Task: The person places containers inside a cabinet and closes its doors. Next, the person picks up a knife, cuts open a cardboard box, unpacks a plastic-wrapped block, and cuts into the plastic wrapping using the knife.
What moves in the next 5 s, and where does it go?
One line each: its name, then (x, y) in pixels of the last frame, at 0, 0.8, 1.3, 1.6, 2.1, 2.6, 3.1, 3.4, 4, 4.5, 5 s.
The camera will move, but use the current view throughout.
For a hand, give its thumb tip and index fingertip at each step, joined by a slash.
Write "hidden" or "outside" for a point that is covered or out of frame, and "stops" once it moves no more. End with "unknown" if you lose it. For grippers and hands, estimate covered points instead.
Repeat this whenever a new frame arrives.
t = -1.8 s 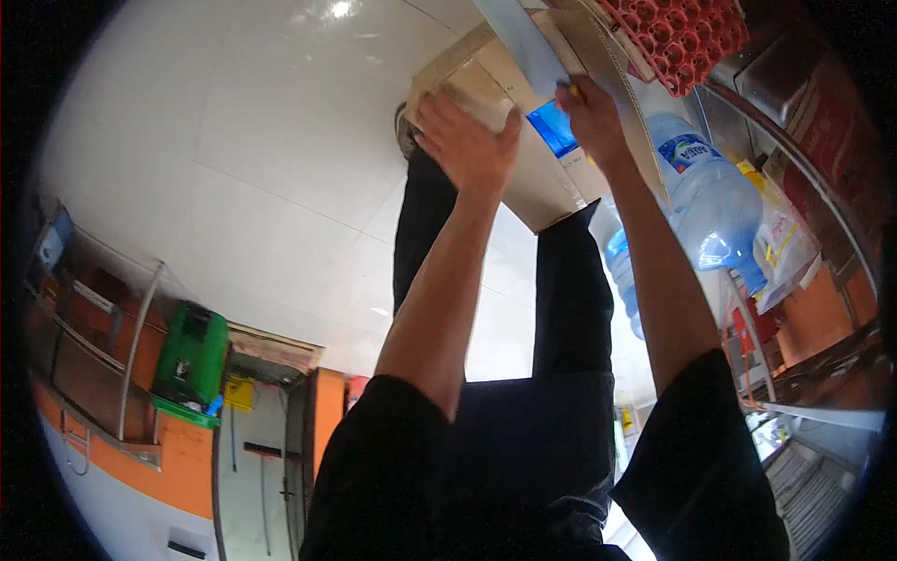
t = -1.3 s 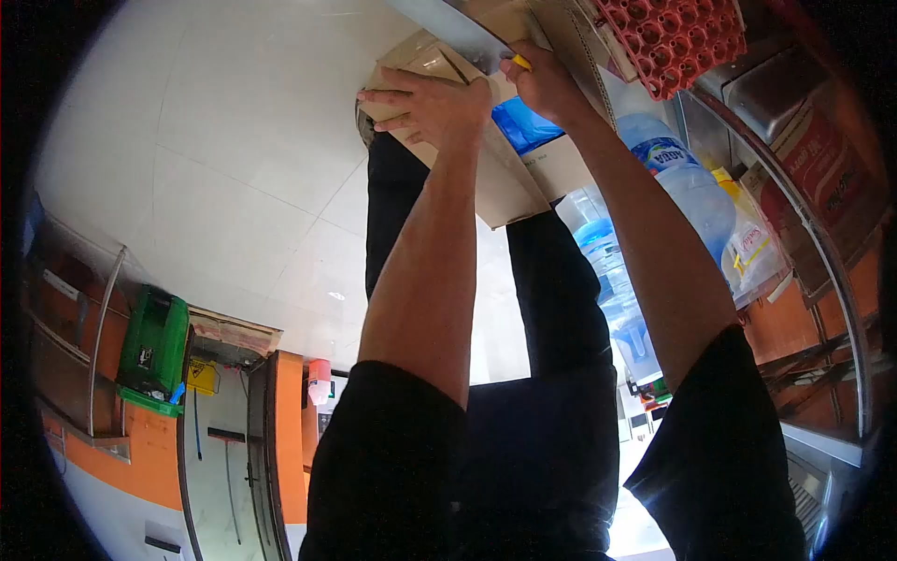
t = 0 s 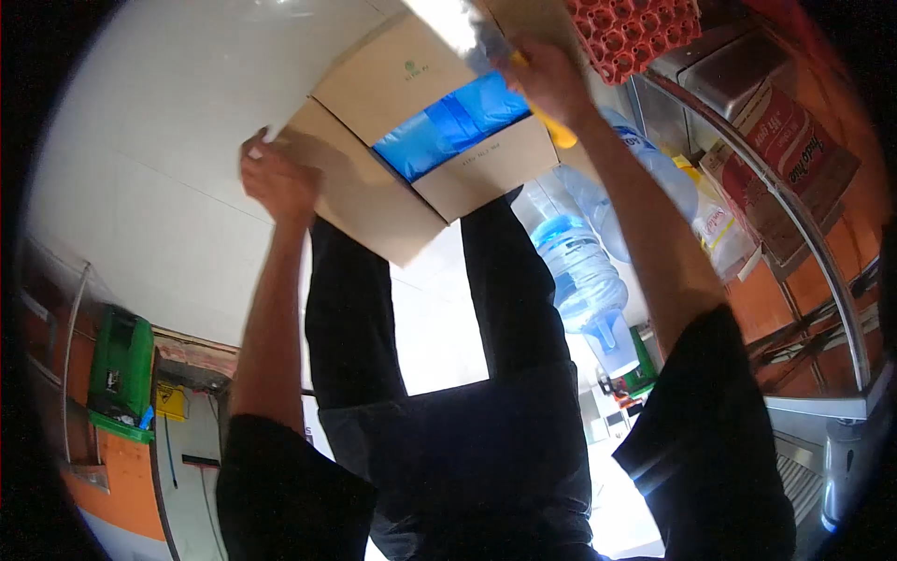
large knife with yellow handle: (469, 39) (502, 89) (601, 88) (593, 86) (568, 103) (567, 139) (473, 237) (443, 257) (439, 244) (443, 254) (457, 279)
brown cardboard box: (435, 140) (443, 141) (445, 121) (434, 122) (427, 128) (449, 160) (463, 212) (468, 237) (450, 227) stops
left hand: (302, 154)/(270, 130) (391, 134)/(396, 62) (300, 59)/(298, 32) (294, 25)/(265, 25) (444, 210)/(432, 176) (486, 295)/(483, 255) (484, 286)/(475, 274) (414, 270)/(400, 264) (394, 244)/(383, 237) stops
right hand: (493, 64)/(501, 65) (540, 151)/(544, 142) (603, 114)/(597, 114) (598, 106)/(596, 108) (576, 134)/(576, 131) (586, 188)/(586, 181) (496, 280)/(499, 263) (459, 289)/(463, 272) (461, 281)/(468, 270) (470, 299)/(479, 285) (477, 324)/(483, 311)

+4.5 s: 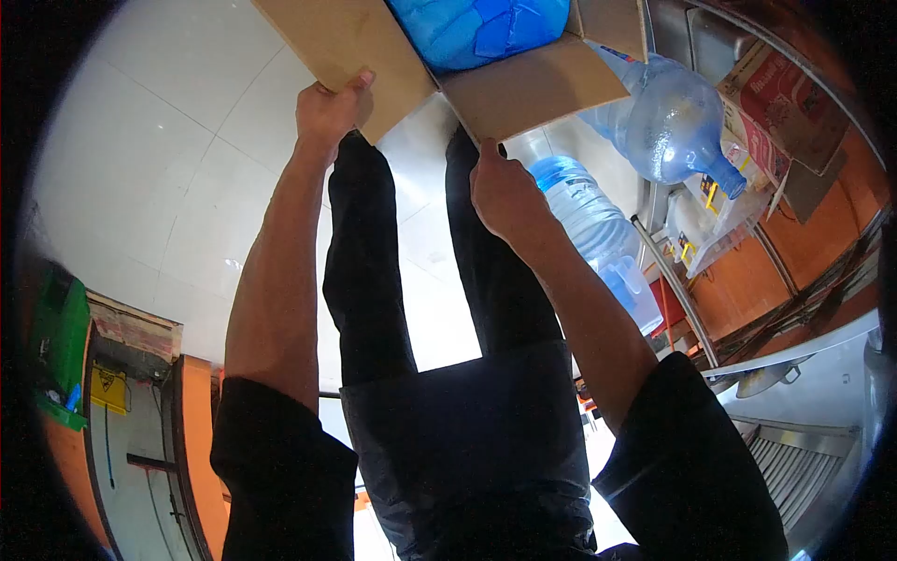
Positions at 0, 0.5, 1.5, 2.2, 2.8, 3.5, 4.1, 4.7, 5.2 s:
large knife with yellow handle: (443, 95) (466, 115) (454, 139) (419, 67) (404, 63) (415, 61) (425, 71) stops
left hand: (376, 76)/(350, 81) (378, 74)/(353, 81) (369, 69)/(348, 76) (357, 68)/(349, 75) (357, 69)/(347, 76) (408, 27)/(364, 3) (402, 27)/(368, 2) (389, 35)/(359, 4) (388, 35)/(358, 3)
right hand: (478, 167)/(490, 151) (495, 190)/(501, 178) (464, 195)/(469, 201) (443, 115)/(446, 106) (436, 102)/(444, 89) (437, 103)/(441, 84) (447, 102)/(449, 84) (441, 114)/(445, 107) (444, 119)/(447, 108)

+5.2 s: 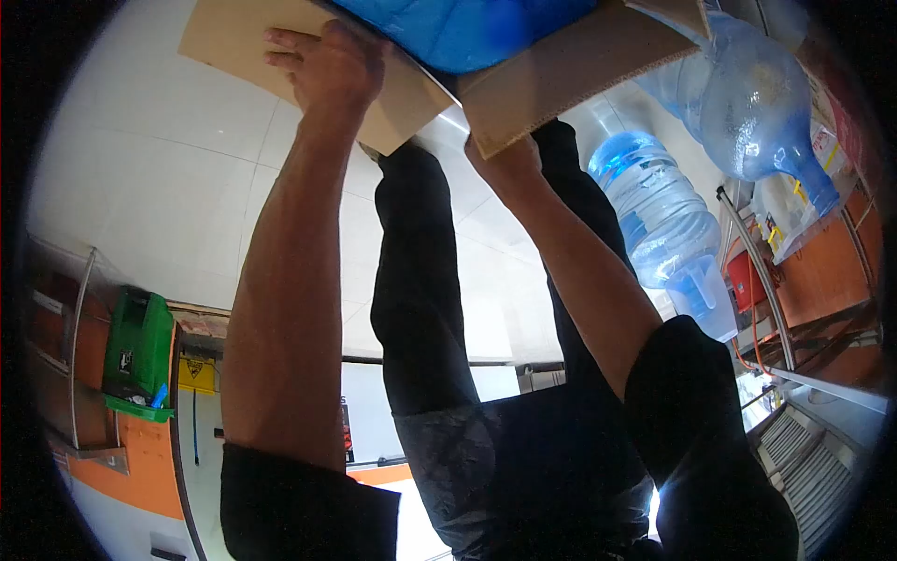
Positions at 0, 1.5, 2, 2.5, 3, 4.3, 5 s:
large knife with yellow handle: (437, 84) hidden hidden (458, 90) (457, 101) (435, 81) (446, 80)
brown cardboard box: (455, 56) hidden (413, 151) (390, 124) (391, 124) (419, 72) (420, 67)

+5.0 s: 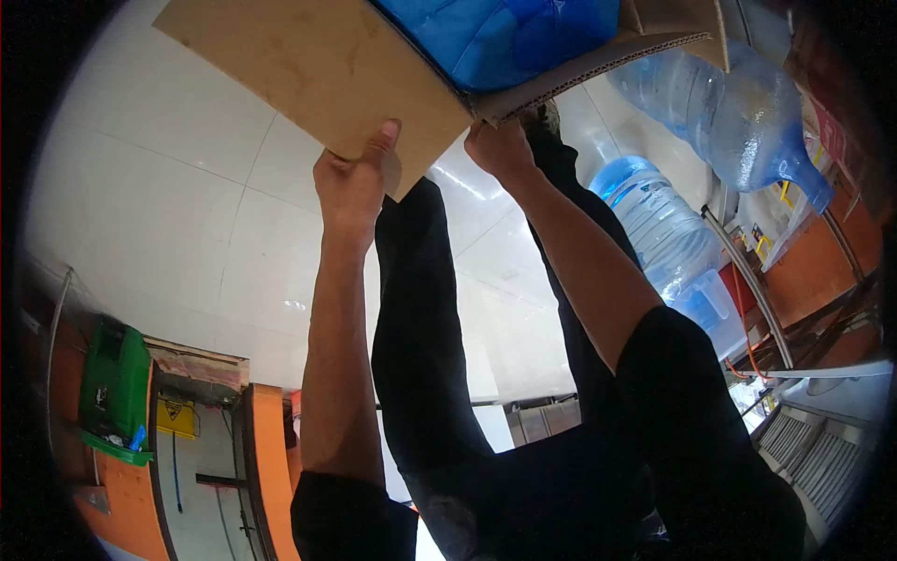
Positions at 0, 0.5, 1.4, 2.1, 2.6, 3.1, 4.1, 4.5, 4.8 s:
large knife with yellow handle: (460, 98) (542, 213) hidden hidden hidden hidden outside hidden hidden
brown cardboard box: (455, 70) outside outside outside hidden hidden outside hidden outside
left hand: (391, 122)/(377, 121) (379, 136)/(343, 139) (176, 5)/(195, 6) (186, 11)/(205, 18) (168, 8)/(187, 18) (162, 19)/(181, 16) (173, 36)/(189, 39) unknown
right hand: (472, 122)/(475, 115) (574, 275)/(586, 280) unknown

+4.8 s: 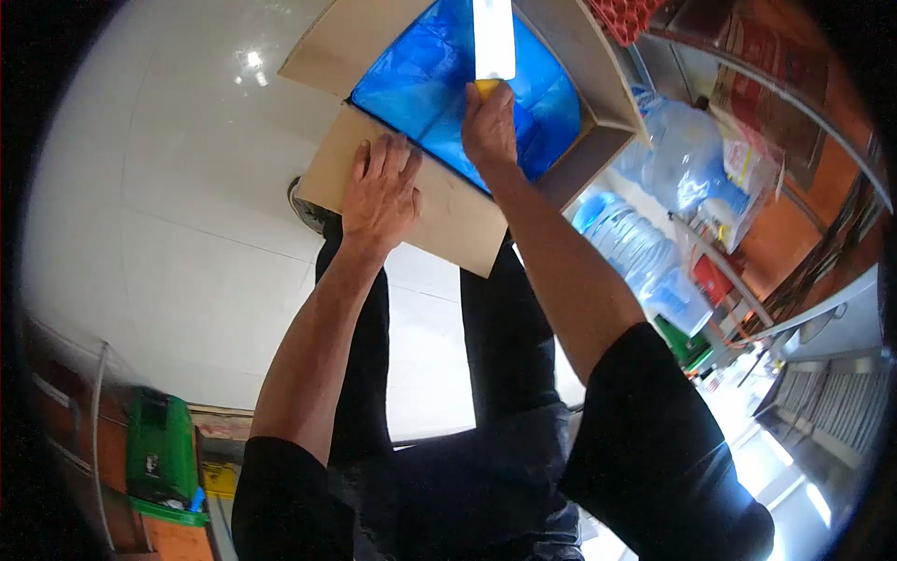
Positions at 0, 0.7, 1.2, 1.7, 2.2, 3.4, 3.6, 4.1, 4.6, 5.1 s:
large knife with yellow handle: (493, 49) (439, 147) (439, 147) (439, 147) (439, 147) (439, 147) (439, 147) (439, 147) (439, 147) (430, 151)
brown cardboard box: (462, 126) (452, 168) (421, 164) (426, 157) (406, 171) (387, 148) (386, 151) (407, 256) (422, 180) (425, 151)
left hand: (415, 184)/(412, 153) (432, 171)/(425, 149) (412, 177)/(409, 161) (415, 179)/(411, 163) (320, 247)/(324, 231) (300, 241)/(289, 230) (303, 255)/(288, 247) (356, 263)/(355, 238) (328, 156)/(329, 124) (338, 161)/(333, 131)
right hand: (466, 88)/(492, 83) (430, 150)/(415, 129) (423, 153)/(408, 117) (422, 128)/(410, 99) (402, 139)/(402, 110) (401, 276)/(413, 271) (395, 288)/(405, 282) (473, 345)/(482, 321) (500, 254)/(519, 230) (438, 199)/(456, 179)

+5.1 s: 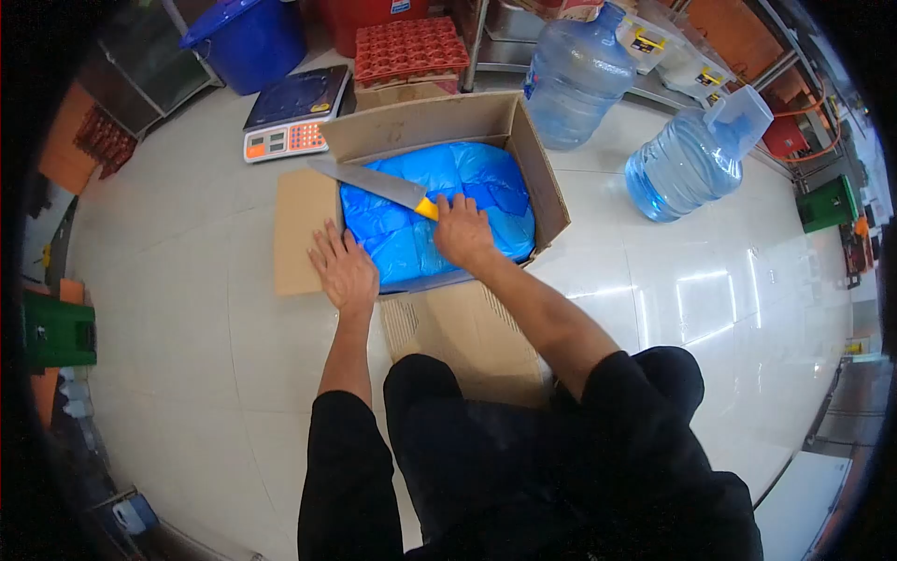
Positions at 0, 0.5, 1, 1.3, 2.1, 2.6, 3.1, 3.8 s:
large knife with yellow handle: (399, 192) (479, 199) (512, 190) (498, 187) (566, 250) (547, 345) (572, 301) (486, 162)
brown cardboard box: (432, 224) (435, 229) (435, 229) (435, 229) (440, 285) (451, 282) (453, 279) (430, 205)
block wrapped in blue plastic: (435, 213) (435, 213) (439, 215) (438, 216) (446, 268) (392, 382) (471, 332) (435, 221)
left hand: (358, 246)/(343, 230) (380, 240)/(367, 209) (437, 184)/(430, 184) (453, 201)/(434, 191) (463, 301)/(461, 295) (477, 345)/(473, 331) (467, 325)/(461, 315) (419, 222)/(420, 198)
right hand: (444, 225)/(446, 205) (494, 261)/(503, 258) (512, 240)/(525, 244) (505, 238)/(520, 242) (536, 287)/(542, 292) (530, 338)/(539, 334) (534, 314)/(537, 319) (495, 223)/(506, 212)

